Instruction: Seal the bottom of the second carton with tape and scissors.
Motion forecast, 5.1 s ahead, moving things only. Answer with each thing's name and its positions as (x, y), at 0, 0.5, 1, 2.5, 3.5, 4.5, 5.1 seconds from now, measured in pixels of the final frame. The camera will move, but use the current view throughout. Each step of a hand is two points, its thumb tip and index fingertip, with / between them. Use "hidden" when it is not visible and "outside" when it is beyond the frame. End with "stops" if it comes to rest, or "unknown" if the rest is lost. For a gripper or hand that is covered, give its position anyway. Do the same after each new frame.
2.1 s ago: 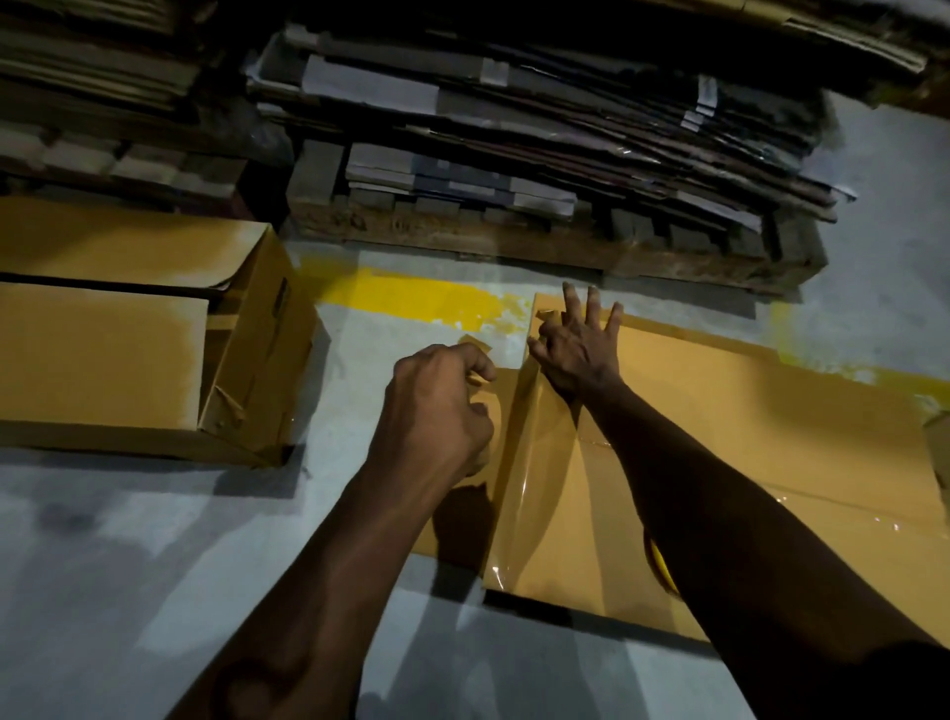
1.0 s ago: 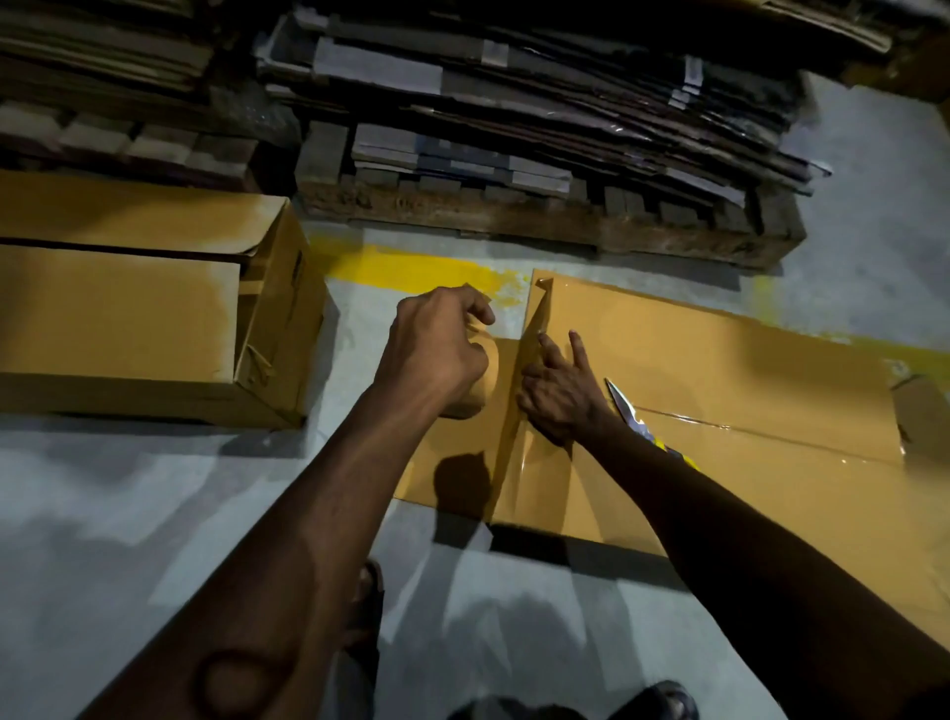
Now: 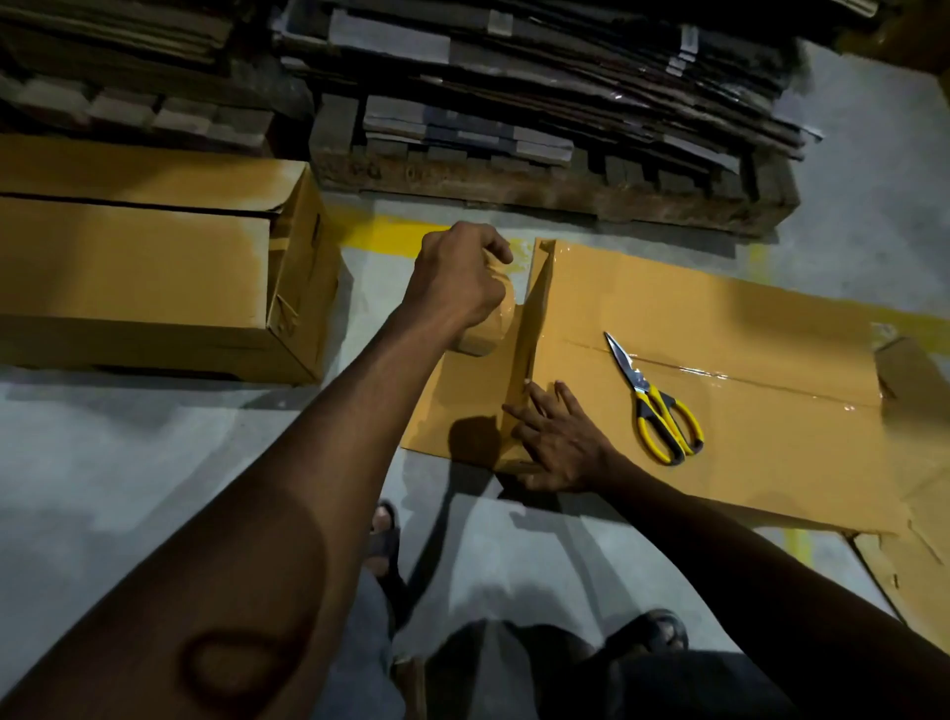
brown packing tape roll: (487, 315) (489, 323) (490, 324) (509, 334) (507, 322) (495, 308) (538, 312)
left hand: (490, 278)/(508, 251) (488, 283)/(511, 250) (487, 284)/(511, 249) (516, 294)/(535, 264) (509, 287)/(524, 256) (496, 286)/(504, 258) (550, 293)/(557, 264)
right hand: (509, 475)/(516, 432) (511, 464)/(519, 452) (503, 463)/(504, 449) (508, 461)/(513, 443) (560, 337)/(559, 323) (532, 257)/(550, 258) (611, 276)/(613, 265)

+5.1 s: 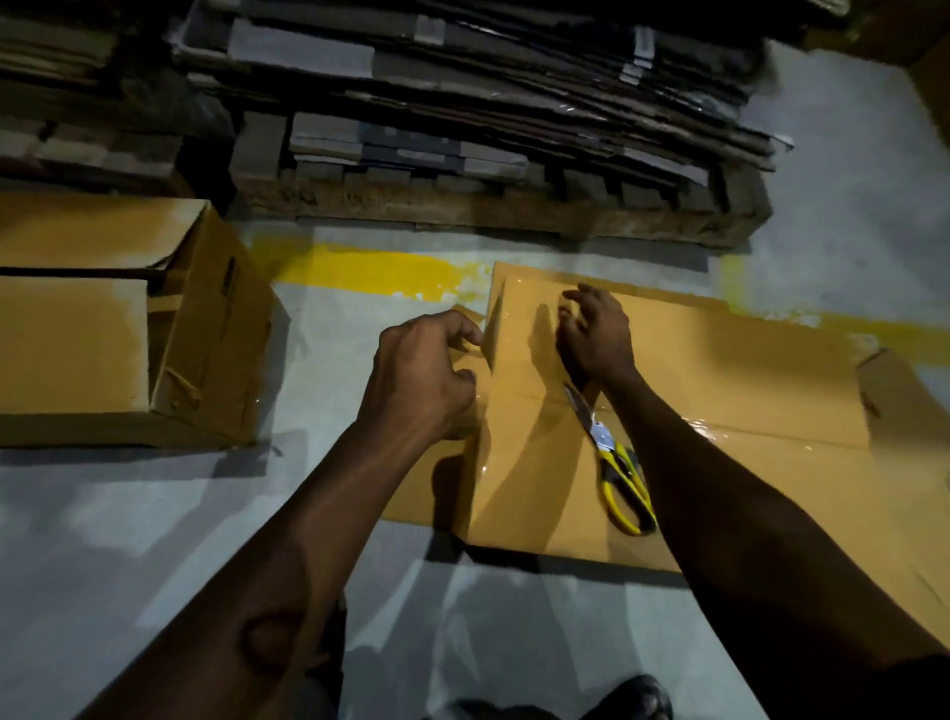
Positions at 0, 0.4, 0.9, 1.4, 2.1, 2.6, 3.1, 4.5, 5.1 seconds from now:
brown packing tape roll: (468, 393) (634, 458) (657, 460) (621, 447) (577, 457) (820, 401) (797, 381) (796, 433) (829, 556)
left hand: (481, 370)/(488, 333) (634, 414)/(626, 361) (658, 420)/(648, 370) (623, 410)/(616, 362) (582, 408)/(567, 345) (810, 338)/(802, 321) (720, 351)/(738, 336) (699, 345)/(697, 330) (705, 343)/(700, 327)
right hand: (568, 319)/(570, 304) (694, 440)/(714, 405) (689, 444)/(702, 405) (782, 450)/(832, 440) (637, 495)/(667, 448) (758, 418)/(768, 394) (768, 372)/(772, 383) (789, 413)/(775, 433) (825, 534)/(807, 548)

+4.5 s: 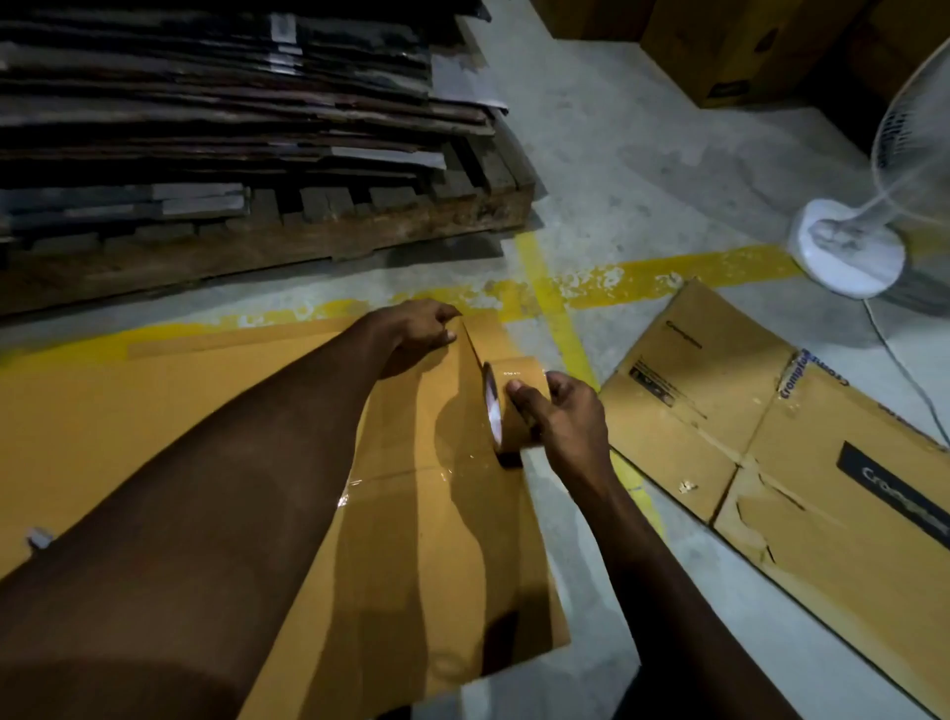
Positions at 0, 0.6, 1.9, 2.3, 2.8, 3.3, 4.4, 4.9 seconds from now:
brown packing tape roll: (514, 404) (565, 553) outside (569, 715) (573, 713) outside outside outside
yellow and black scissors: (43, 542) (43, 542) (43, 542) (43, 542) (43, 542) (43, 542) (276, 607) (481, 505)
left hand: (452, 332)/(455, 316) (452, 328)/(451, 312) (449, 329)/(448, 313) (450, 329)/(449, 312) (478, 457)/(491, 408) (504, 707)/(568, 629) (276, 673)/(256, 608) outside
right hand: (512, 381)/(525, 408) (568, 520)/(573, 540) (594, 679)/outside (569, 667)/outside (563, 673)/(602, 650) (571, 707)/(605, 612) (293, 657)/(324, 586) (507, 554)/(509, 489)

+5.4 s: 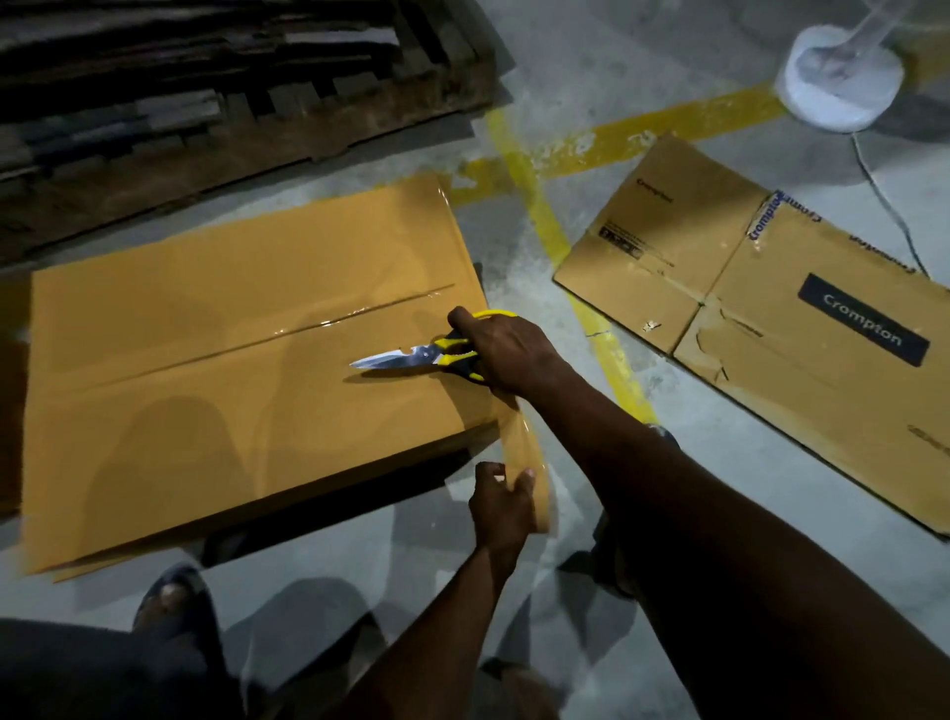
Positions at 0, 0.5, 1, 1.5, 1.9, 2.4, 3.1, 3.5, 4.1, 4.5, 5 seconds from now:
brown packing tape roll: (530, 493) (549, 509) (550, 515) (548, 516) (551, 519) (550, 519) (546, 530) (521, 549) (347, 421) (267, 376) (348, 280)
yellow and black scissors: (445, 353) (519, 334) (644, 418) (625, 434) (619, 436) (601, 435) (602, 444) (613, 416) (424, 339) (391, 357) (407, 369)
left hand: (531, 468)/(511, 471) (549, 483)/(519, 472) (540, 483)/(545, 461) (539, 482)/(544, 458) (541, 482)/(545, 463) (543, 484)/(547, 465) (540, 499)/(546, 477) (520, 514)/(532, 493) (343, 375)/(388, 345) (265, 341)/(302, 301) (332, 237)/(369, 194)
right hand: (447, 364)/(455, 323) (535, 362)/(542, 328) (675, 451)/(637, 424) (655, 468)/(623, 441) (646, 454)/(622, 440) (631, 453)/(602, 437) (629, 453)/(603, 446) (622, 427)/(624, 412) (422, 353)/(441, 330) (395, 378)/(411, 366) (530, 400)/(516, 410)

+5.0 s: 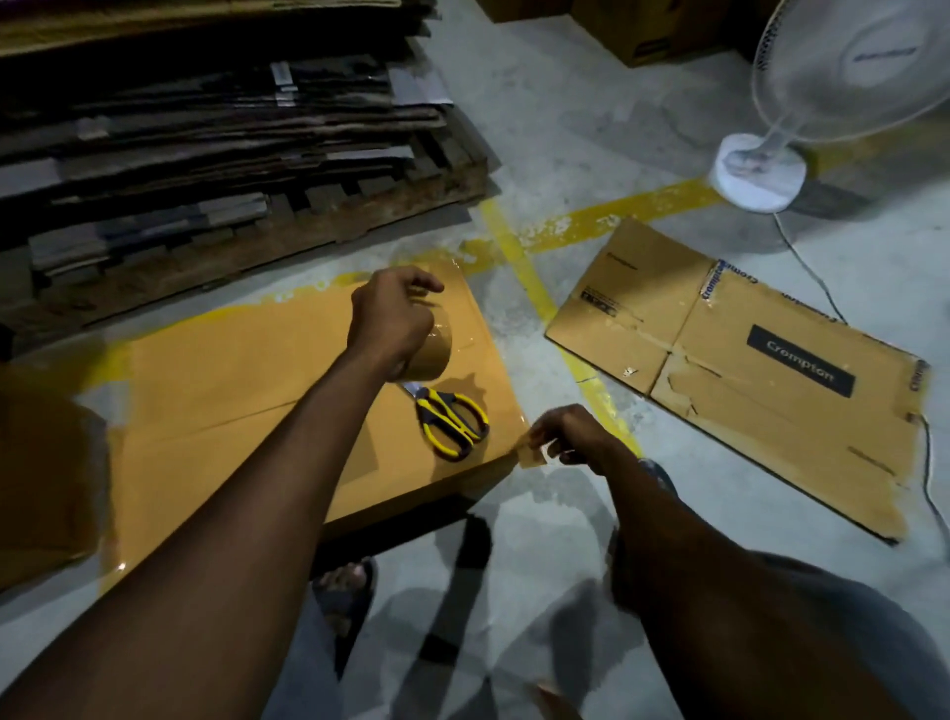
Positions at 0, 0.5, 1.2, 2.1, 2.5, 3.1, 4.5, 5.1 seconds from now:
brown packing tape roll: (425, 344) (412, 357) (411, 353) (424, 360) (425, 358) (369, 346) (394, 335) (384, 329)
left hand: (410, 315)/(435, 286) (403, 322)/(428, 293) (401, 320)/(422, 289) (414, 327)/(442, 298) (410, 326)/(439, 295) (353, 320)/(373, 289) (380, 305)/(401, 271) (368, 299)/(394, 263)
right hand: (543, 431)/(532, 439) (548, 446)/(545, 445) (552, 419)/(545, 417) (524, 473)/(514, 476) (561, 448)/(552, 450) (442, 283)/(442, 267) (469, 308)/(478, 322) (489, 362)/(499, 383)

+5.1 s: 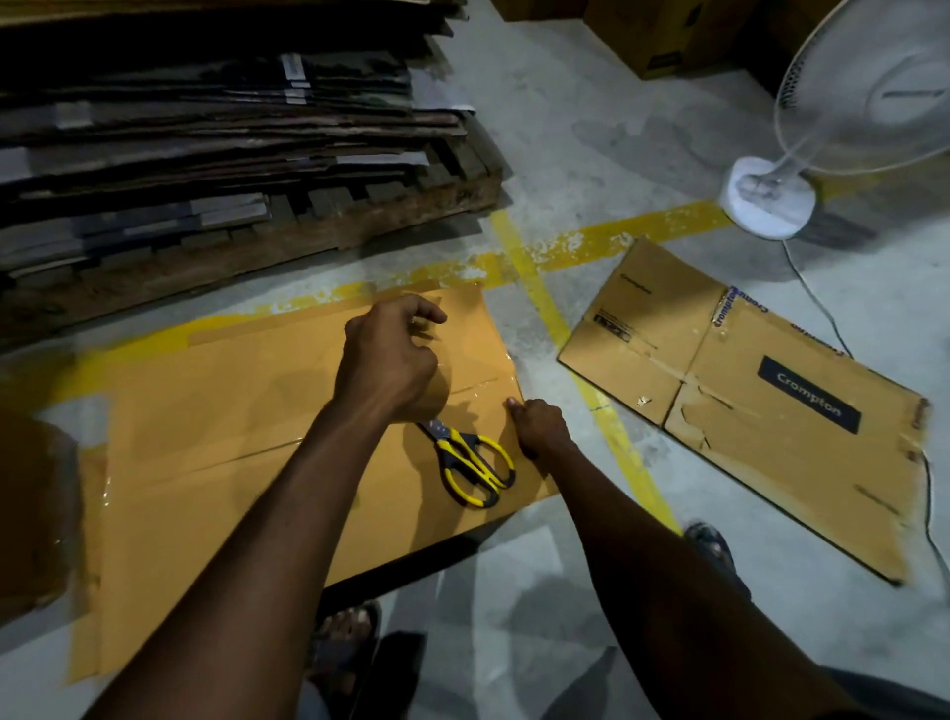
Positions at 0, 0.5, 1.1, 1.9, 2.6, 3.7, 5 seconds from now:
brown packing tape roll: (426, 384) (442, 388) (461, 394) (430, 393) (380, 391) (387, 383) (448, 444)
yellow and black scissors: (460, 453) (460, 453) (460, 453) (460, 453) (460, 453) (460, 453) (524, 407)
left hand: (409, 351)/(439, 310) (427, 351)/(457, 313) (453, 359)/(487, 321) (417, 354)/(452, 317) (358, 361)/(381, 325) (377, 353)/(390, 314) (455, 421)/(484, 368)
right hand: (515, 400)/(523, 422) (548, 507)/(548, 480) (563, 482)/(572, 494) (540, 479)/(563, 508) (484, 312)/(493, 290) (478, 314)/(482, 285) (524, 452)/(533, 392)

